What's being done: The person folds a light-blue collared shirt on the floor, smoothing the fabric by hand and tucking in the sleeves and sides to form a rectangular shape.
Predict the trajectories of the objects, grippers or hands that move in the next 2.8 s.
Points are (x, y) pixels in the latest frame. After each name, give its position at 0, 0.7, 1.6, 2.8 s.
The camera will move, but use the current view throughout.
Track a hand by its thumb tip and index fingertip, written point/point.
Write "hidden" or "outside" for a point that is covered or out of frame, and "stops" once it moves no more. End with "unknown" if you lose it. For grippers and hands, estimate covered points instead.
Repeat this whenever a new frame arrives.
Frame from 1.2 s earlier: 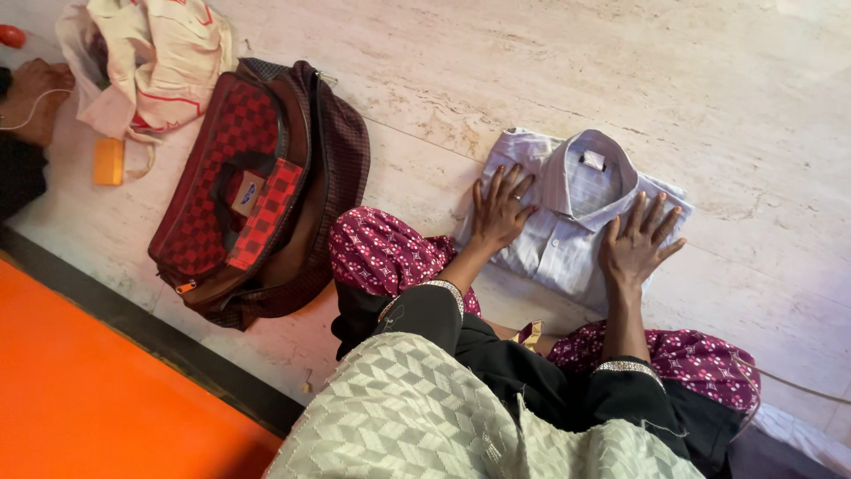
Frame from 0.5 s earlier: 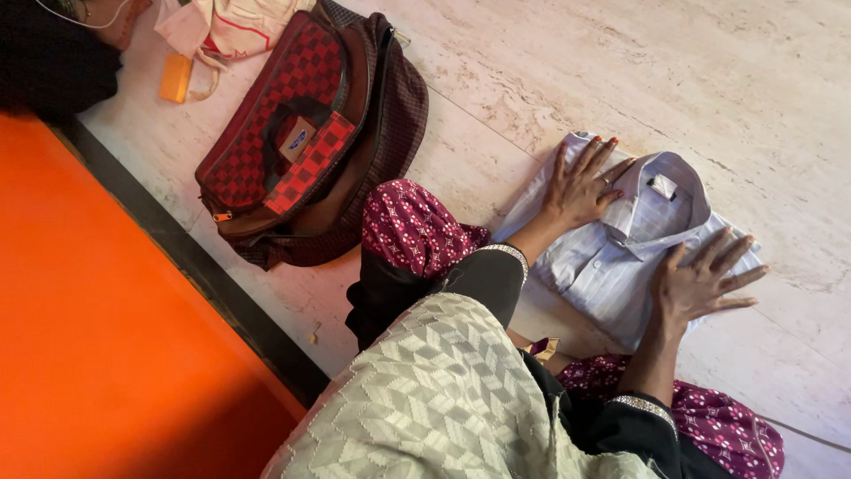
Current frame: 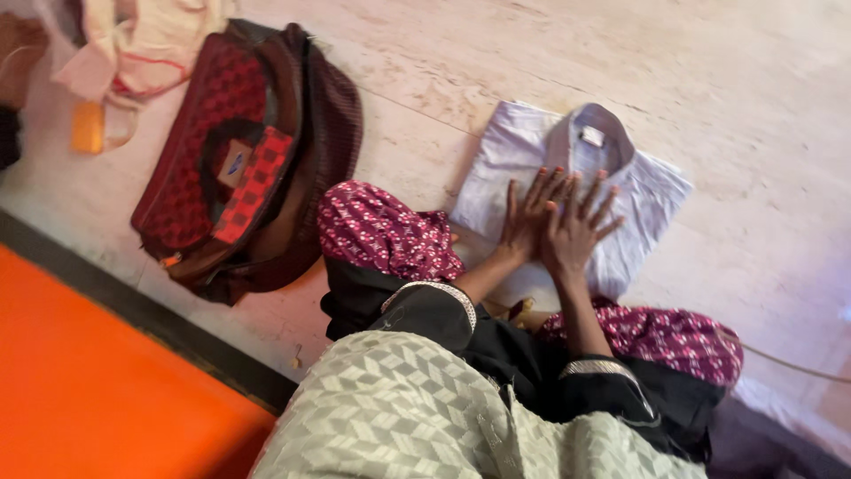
light-blue collared shirt: (572, 200) (572, 200) (566, 192) (317, 244)
left hand: (557, 211)/(560, 175) (537, 208)/(531, 171) (488, 144)/(460, 121) (294, 215)/(286, 205)
right hand: (559, 200)/(587, 175) (568, 223)/(603, 206) (654, 197)/(694, 202) (312, 268)/(315, 221)

